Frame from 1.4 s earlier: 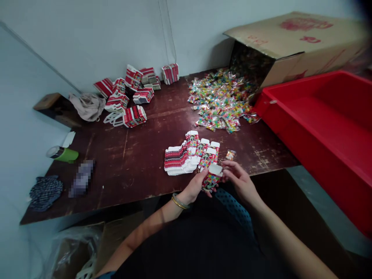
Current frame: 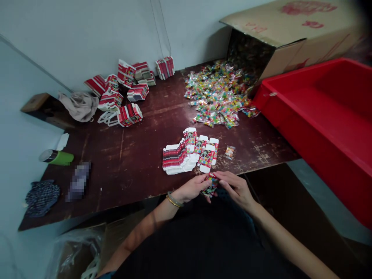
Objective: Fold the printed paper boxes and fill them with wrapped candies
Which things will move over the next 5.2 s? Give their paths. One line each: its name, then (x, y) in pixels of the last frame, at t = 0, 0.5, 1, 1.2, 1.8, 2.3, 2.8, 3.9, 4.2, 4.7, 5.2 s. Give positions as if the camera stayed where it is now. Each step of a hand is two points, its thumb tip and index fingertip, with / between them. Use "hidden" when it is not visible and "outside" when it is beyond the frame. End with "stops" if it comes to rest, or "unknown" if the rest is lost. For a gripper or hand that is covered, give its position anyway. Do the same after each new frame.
colorful printed paper box: (206, 158) (206, 158) (205, 159) (206, 177) (201, 193) (210, 202) (212, 208) (196, 206) (190, 189) (204, 179) (203, 187)
wrapped candy packet: hidden hidden hidden hidden hidden hidden hidden (230, 124) (244, 142) (209, 172) hidden
left hand: (216, 183)/(222, 178) (221, 184)/(225, 178) (194, 176)/(197, 187) (195, 180)/(203, 193) (214, 195)/(212, 190) (210, 192)/(203, 180) (208, 198)/(208, 188) (189, 210)/(199, 196) (193, 199)/(196, 189) (212, 189)/(211, 177) (203, 177)/(209, 176)
right hand: (220, 181)/(214, 175) (234, 184)/(224, 178) (204, 184)/(198, 172) (215, 192)/(207, 189) (205, 186)/(203, 182) (213, 190)/(210, 188) (209, 203)/(208, 199) (228, 133)/(225, 131) (244, 147)/(242, 139) (214, 169)/(209, 169) (209, 170)/(205, 172)

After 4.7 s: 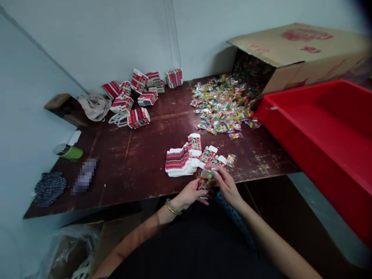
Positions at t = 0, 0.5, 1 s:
left hand: (211, 194)/(211, 183) (204, 180)/(209, 181) (205, 180)/(209, 182)
right hand: (215, 174)/(210, 173) (210, 174)/(205, 177) (206, 180)/(203, 177)

